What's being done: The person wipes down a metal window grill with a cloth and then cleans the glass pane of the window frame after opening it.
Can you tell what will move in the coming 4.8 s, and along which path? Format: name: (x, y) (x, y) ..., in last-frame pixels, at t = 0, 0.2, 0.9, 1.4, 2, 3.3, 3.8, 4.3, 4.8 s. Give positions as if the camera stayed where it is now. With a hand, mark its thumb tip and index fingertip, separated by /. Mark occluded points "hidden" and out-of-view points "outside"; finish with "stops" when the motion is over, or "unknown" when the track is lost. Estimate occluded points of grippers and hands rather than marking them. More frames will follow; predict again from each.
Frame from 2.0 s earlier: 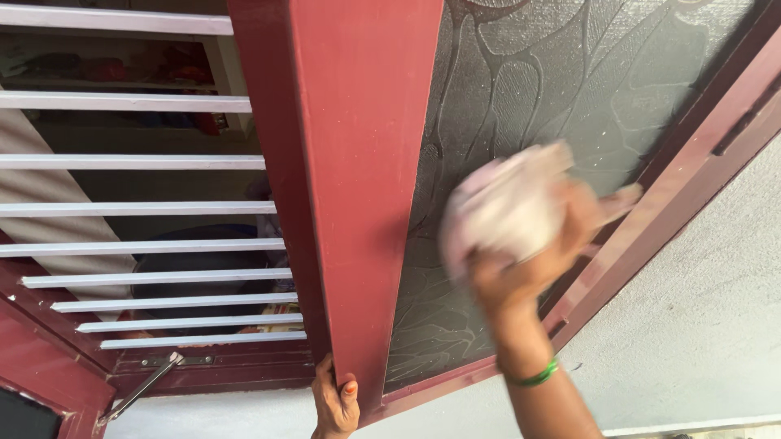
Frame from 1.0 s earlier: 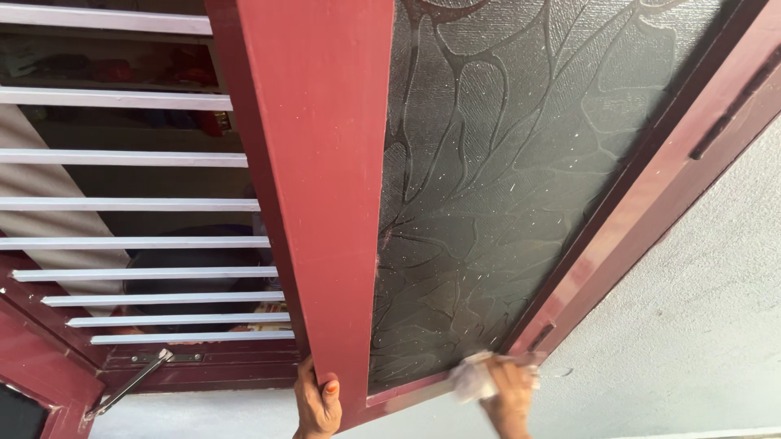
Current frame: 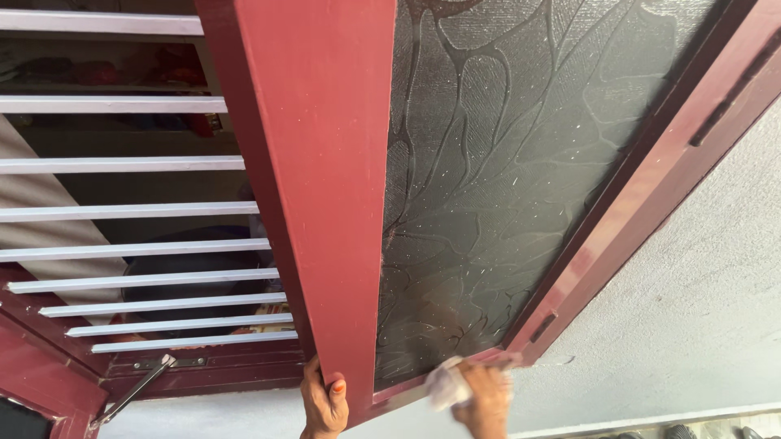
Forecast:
pale pink cloth: (451, 383) (488, 367) (388, 418) (489, 370) (393, 422) (396, 349) (416, 394) (469, 381) (405, 416)
right hand: (458, 397)/(459, 364) (493, 380)/(498, 352) (388, 438)/(393, 397) (486, 380)/(494, 359) (402, 426)/(397, 399) (371, 369)/(395, 331) (428, 416)/(408, 394) (475, 397)/(473, 369) (419, 425)/(406, 397)

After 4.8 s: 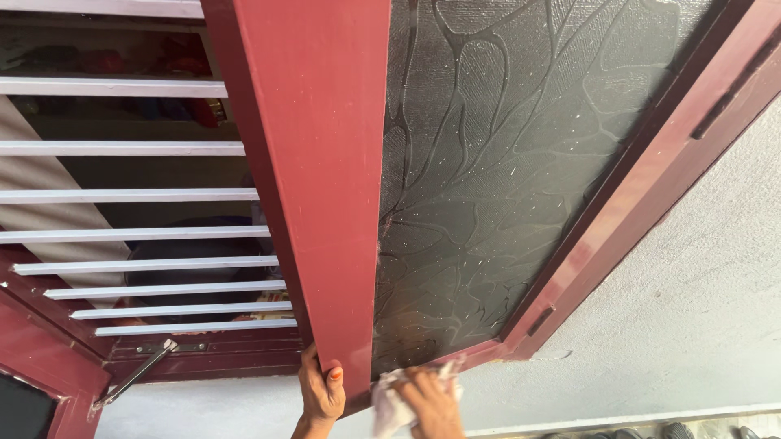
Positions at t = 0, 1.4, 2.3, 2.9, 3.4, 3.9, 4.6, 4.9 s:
pale pink cloth: (400, 399) (493, 359) (465, 371) (385, 403) (469, 365) (528, 290) (405, 357) (466, 266)
right hand: (414, 408)/(401, 381) (495, 382)/(503, 345) (469, 389)/(468, 354) (392, 422)/(388, 375) (475, 381)/(472, 352) (510, 294)/(555, 271) (403, 373)/(386, 362) (440, 276)/(467, 259)

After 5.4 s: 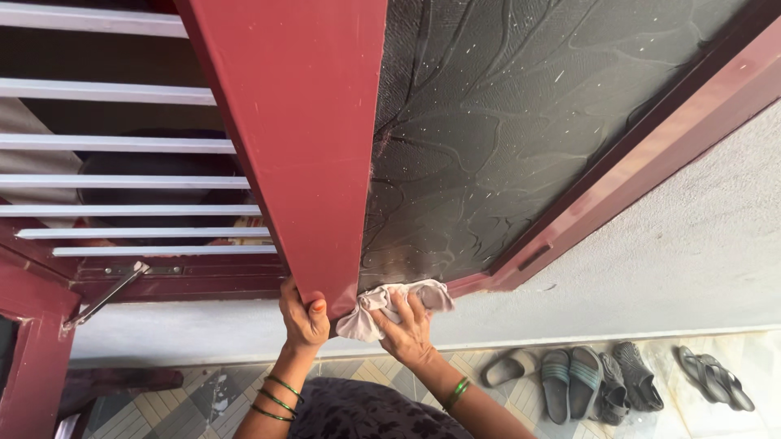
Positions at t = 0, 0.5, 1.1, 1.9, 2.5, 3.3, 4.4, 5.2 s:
pale pink cloth: (388, 306) (499, 203) (398, 299) (394, 275) (394, 276) (677, 148) (502, 284) (515, 257)
right hand: (382, 326)/(369, 308) (454, 220)/(498, 197) (393, 311)/(386, 299) (387, 285)/(384, 266) (379, 290)/(390, 272) (638, 155)/(660, 136) (514, 275)/(528, 266) (496, 273)/(542, 254)

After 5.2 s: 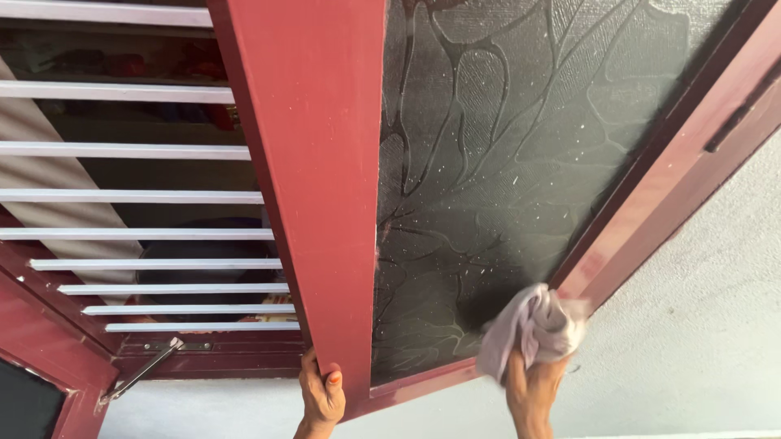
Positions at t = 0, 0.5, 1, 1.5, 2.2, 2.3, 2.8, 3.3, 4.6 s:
pale pink cloth: (532, 328) (404, 384) (482, 376) (457, 362) (394, 384) (395, 374) (414, 320) (522, 309) (413, 386)
left hand: (335, 376)/(324, 344) (334, 377)/(322, 345) (337, 379)/(330, 345) (336, 377)/(329, 345) (336, 379)/(328, 346) (335, 381)/(327, 346) (336, 381)/(327, 345) (333, 378)/(326, 343) (315, 362)/(305, 344)
right hand: (515, 345)/(560, 324) (404, 404)/(380, 385) (478, 399)/(477, 367) (451, 380)/(457, 354) (402, 397)/(383, 376) (399, 393)/(385, 370) (390, 328)/(408, 309) (509, 305)/(533, 295) (418, 406)/(402, 389)

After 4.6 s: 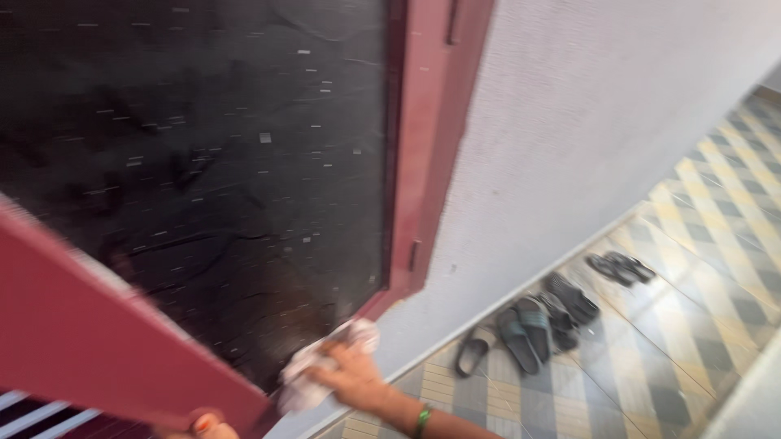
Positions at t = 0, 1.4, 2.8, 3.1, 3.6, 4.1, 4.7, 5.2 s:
pale pink cloth: (320, 365) (304, 406) (354, 339) (373, 326) (310, 386) (313, 348) (314, 374) (352, 333)
left hand: (193, 403)/(178, 388) (209, 426)/(187, 396) (204, 424)/(185, 391) (207, 424)/(189, 388) (204, 426)/(185, 393) (207, 422)/(188, 388) (205, 420)/(188, 384) (204, 426)/(188, 390)
right hand: (332, 380)/(308, 375) (291, 433)/(294, 418) (354, 355)/(341, 340) (371, 340)/(370, 314) (320, 405)/(304, 378) (303, 364)/(305, 340) (327, 388)/(296, 374) (356, 351)/(342, 331)

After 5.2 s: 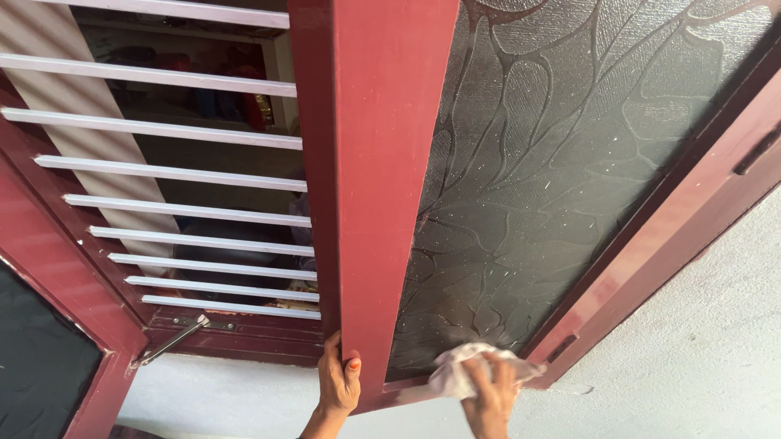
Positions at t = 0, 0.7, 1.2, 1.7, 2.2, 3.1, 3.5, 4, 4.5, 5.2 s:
pale pink cloth: (471, 370) (441, 385) (441, 385) (441, 385) (442, 375) (438, 379) (483, 369) (462, 372) (410, 392) (497, 371)
right hand: (466, 388)/(465, 361) (445, 410)/(432, 371) (444, 409)/(430, 372) (443, 408)/(431, 372) (438, 385)/(437, 362) (428, 390)/(431, 366) (461, 371)/(481, 355) (454, 384)/(473, 358) (410, 410)/(400, 380) (483, 377)/(503, 356)

